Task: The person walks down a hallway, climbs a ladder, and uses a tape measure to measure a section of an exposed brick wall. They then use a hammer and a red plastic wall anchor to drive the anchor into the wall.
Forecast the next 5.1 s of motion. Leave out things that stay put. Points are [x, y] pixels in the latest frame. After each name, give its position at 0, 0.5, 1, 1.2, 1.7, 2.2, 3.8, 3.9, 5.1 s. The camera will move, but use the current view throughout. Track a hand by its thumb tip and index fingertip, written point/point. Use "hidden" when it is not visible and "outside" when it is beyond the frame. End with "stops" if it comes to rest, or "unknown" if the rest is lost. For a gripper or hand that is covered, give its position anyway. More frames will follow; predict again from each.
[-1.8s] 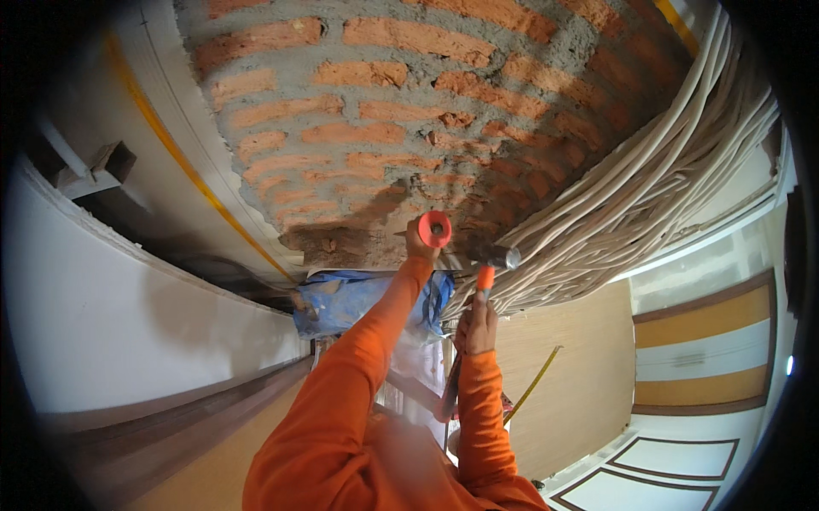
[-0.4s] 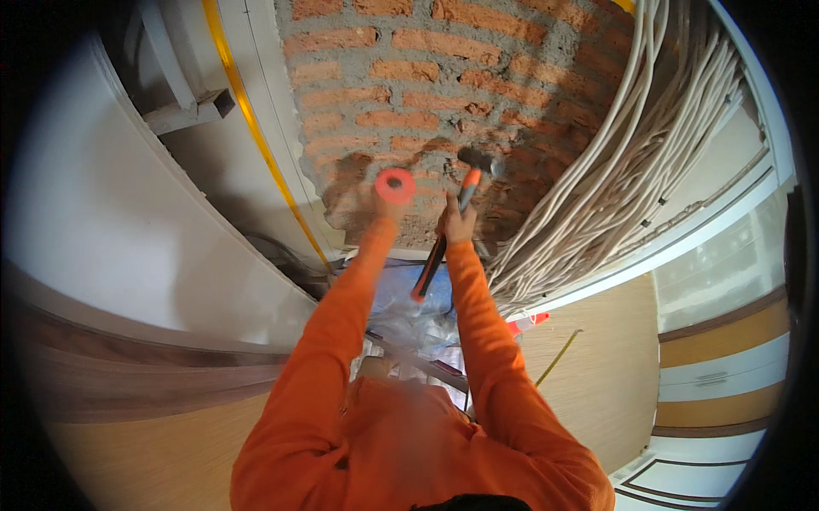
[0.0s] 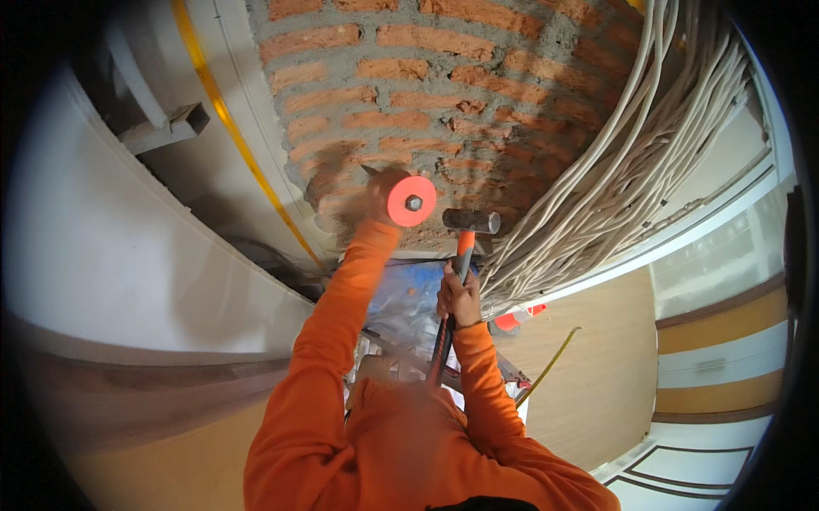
chisel with red hand guard: [408, 199] [311, 147] [288, 138] [299, 147] [478, 221] [495, 160] [485, 122] [487, 123] [524, 155]
hammer with orange and black handle: [465, 249] [482, 257] [489, 262] [500, 277] [534, 305] [602, 310] [555, 156] [573, 150] [658, 254]
left hand: [398, 184]/[397, 179] [349, 149]/[348, 144] [337, 133]/[336, 128] [349, 130]/[349, 124] [457, 237]/[454, 230] [507, 155]/[501, 139] [498, 117]/[492, 113] [497, 119]/[492, 114] [537, 151]/[535, 136]
right hand: [450, 265]/[448, 274] [469, 272]/[458, 276] [468, 278]/[466, 292] [479, 293]/[478, 312] [515, 316]/[511, 339] [575, 308]/[566, 313] [554, 169]/[537, 191] [575, 167]/[553, 186] [651, 270]/[610, 248]

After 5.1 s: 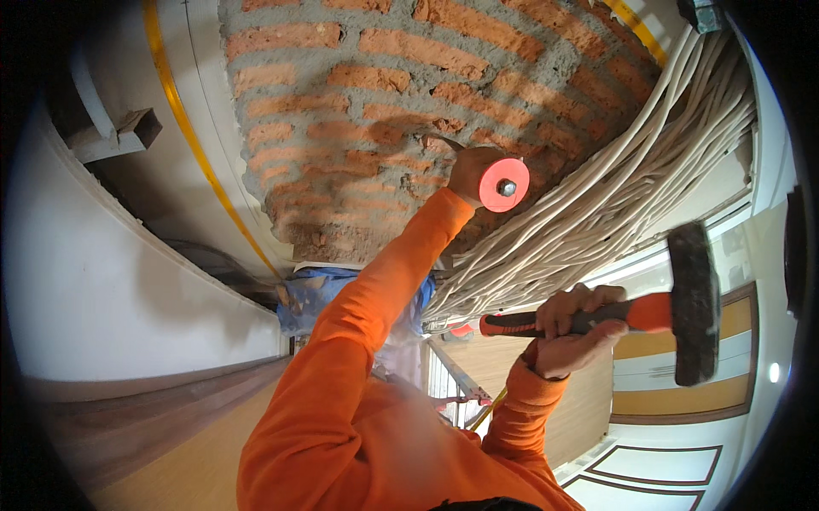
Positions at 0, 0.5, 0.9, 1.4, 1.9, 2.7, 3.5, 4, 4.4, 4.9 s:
chisel with red hand guard: [499, 181] [502, 173] [503, 163] [501, 149] [502, 142] [506, 157] [490, 173] [500, 173] [498, 176] [504, 162]
hammer with orange and black handle: [640, 313] [531, 222] [687, 343] [730, 343] [688, 280] [646, 301] [539, 229] [624, 297] [616, 323] [673, 331]
left hand: [513, 178]/[514, 162] [525, 179]/[526, 161] [516, 166]/[511, 152] [515, 152]/[502, 146] [515, 148]/[503, 141] [515, 161]/[509, 153] [499, 176]/[493, 164] [512, 175]/[513, 162] [509, 175]/[508, 161] [517, 166]/[516, 145]
right hand: [634, 332]/[591, 300] [534, 243]/[518, 262] [654, 340]/[616, 300] [713, 349]/[686, 295] [686, 299]/[648, 273] [623, 294]/[584, 276] [535, 235]/[518, 268] [617, 310]/[586, 293] [599, 338]/[584, 287] [658, 330]/[625, 293]

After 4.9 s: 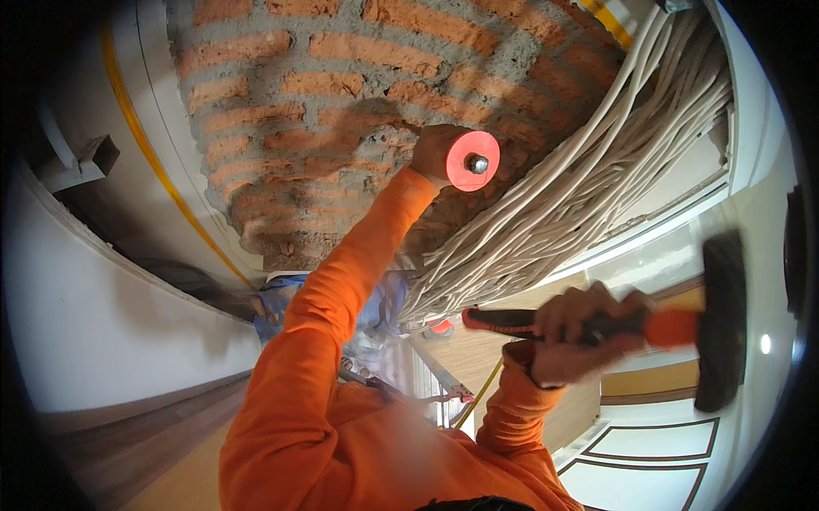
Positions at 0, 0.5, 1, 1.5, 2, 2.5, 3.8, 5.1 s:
chisel with red hand guard: [468, 160] [471, 146] [468, 161] [466, 155] [466, 145] [467, 171] [319, 225] [315, 270]
hammer with orange and black handle: [653, 327] [637, 287] [560, 229] [614, 292] [617, 278] [527, 257] [438, 291] [434, 313]
left hand: [483, 162]/[481, 141] [483, 155]/[475, 138] [476, 162]/[473, 148] [478, 159]/[471, 147] [478, 149]/[469, 140] [475, 176]/[468, 159] [327, 220]/[322, 213] [317, 265]/[316, 258]
right hand: [636, 327]/[598, 290] [622, 295]/[589, 280] [544, 240]/[521, 260] [600, 289]/[565, 283] [597, 277]/[563, 273] [523, 260]/[504, 280] [433, 303]/[423, 316] [428, 324]/[423, 340]

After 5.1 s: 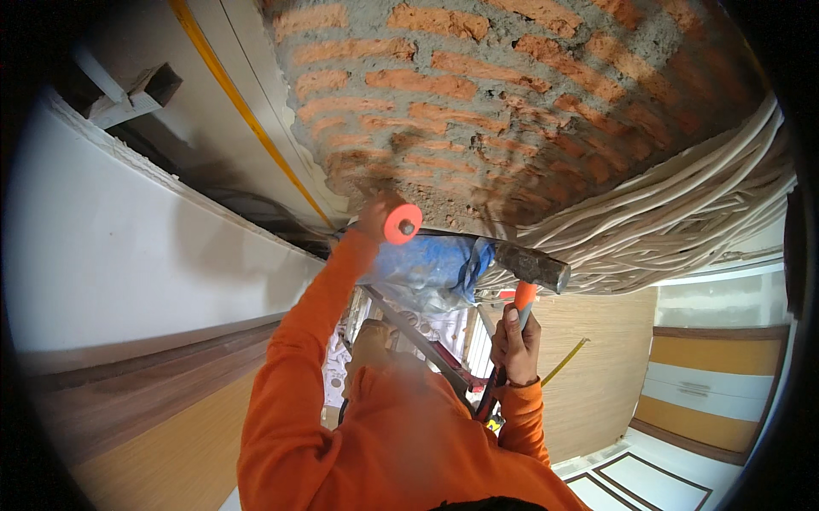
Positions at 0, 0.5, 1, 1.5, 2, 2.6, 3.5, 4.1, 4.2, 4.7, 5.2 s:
chisel with red hand guard: [402, 224] [391, 181] [380, 176] [394, 166] [403, 126] [383, 135] [401, 175] [425, 158] [417, 143] [401, 133] [402, 131]
hammer with orange and black handle: [523, 299] [492, 279] [429, 245] [472, 244] [492, 162] [444, 145] [498, 246] [496, 255] [499, 253] [481, 212] [469, 185]
left hand: [404, 219]/[405, 211] [394, 176]/[396, 167] [388, 174]/[383, 165] [405, 157]/[394, 149] [413, 124]/[401, 112] [393, 135]/[389, 127] [420, 174]/[416, 174] [430, 155]/[421, 149] [424, 139]/[416, 127] [411, 134]/[404, 122] [410, 128]/[403, 118]
right hand: [514, 310]/[504, 325] [480, 290]/[470, 300] [409, 277]/[407, 259] [448, 247]/[451, 250] [484, 177]/[467, 187] [442, 163]/[439, 183] [496, 257]/[481, 274] [494, 266]/[480, 280] [495, 264]/[481, 281] [466, 220]/[455, 227] [435, 190]/[436, 204]

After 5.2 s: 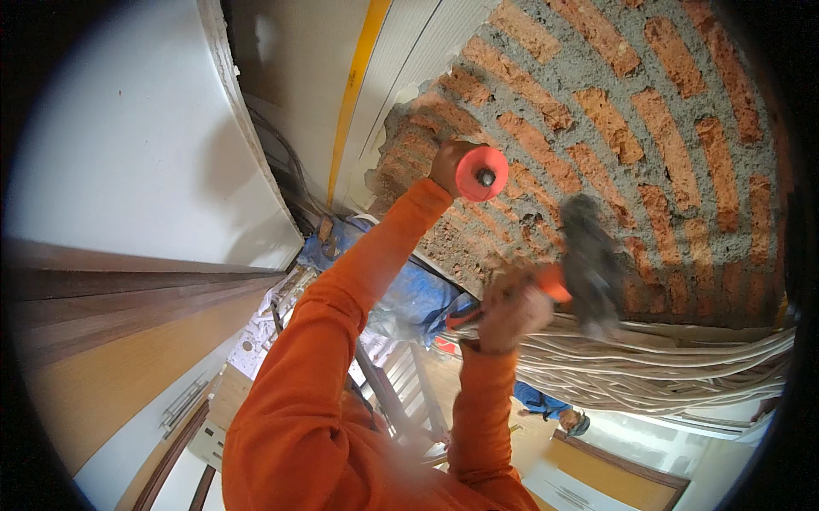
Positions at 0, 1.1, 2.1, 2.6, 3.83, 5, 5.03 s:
chisel with red hand guard: [481, 174] [470, 162] [454, 152] [375, 264] outside outside outside
hammer with orange and black handle: [553, 284] [517, 262] [500, 234] [506, 330] outside outside outside
left hand: [490, 176]/[490, 162] [479, 164]/[476, 156] [453, 163]/[453, 156] [387, 262]/[386, 254] outside outside outside
right hand: [525, 273]/[507, 280] [504, 268]/[493, 271] [471, 241]/[469, 260] [439, 320]/[434, 338] [464, 492]/[459, 489] [383, 471]/[378, 476] [382, 471]/[376, 475]

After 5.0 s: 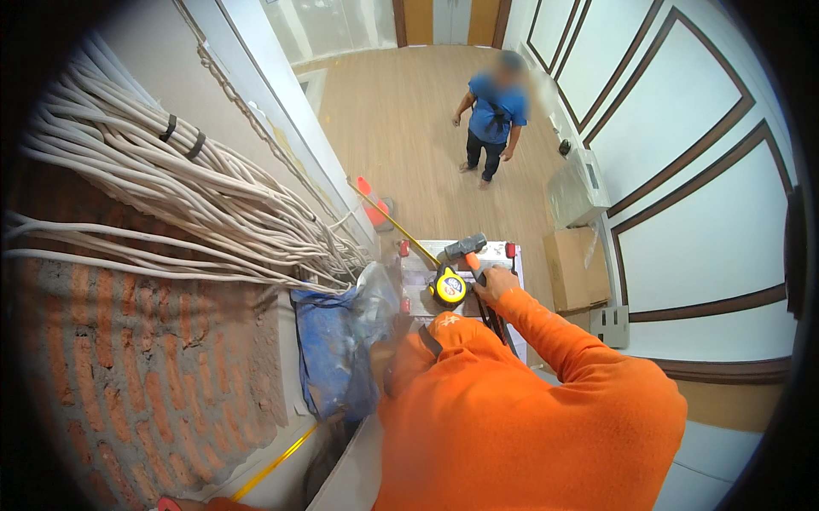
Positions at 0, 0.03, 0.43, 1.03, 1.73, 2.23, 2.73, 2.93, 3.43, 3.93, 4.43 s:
yellow tape measure: [448, 287] [448, 287] [443, 283] [439, 289] [437, 288] [434, 289] [437, 287] [437, 291] [383, 370] [337, 377] [336, 375]
right hand: [478, 285]/[489, 280] [478, 287]/[490, 282] [440, 295]/[449, 261] [439, 304]/[446, 259] [430, 306]/[440, 262] [430, 307]/[440, 261] [431, 308]/[438, 261] [428, 317]/[429, 259] [406, 394]/[345, 349] [355, 403]/[313, 360] [353, 401]/[313, 355]

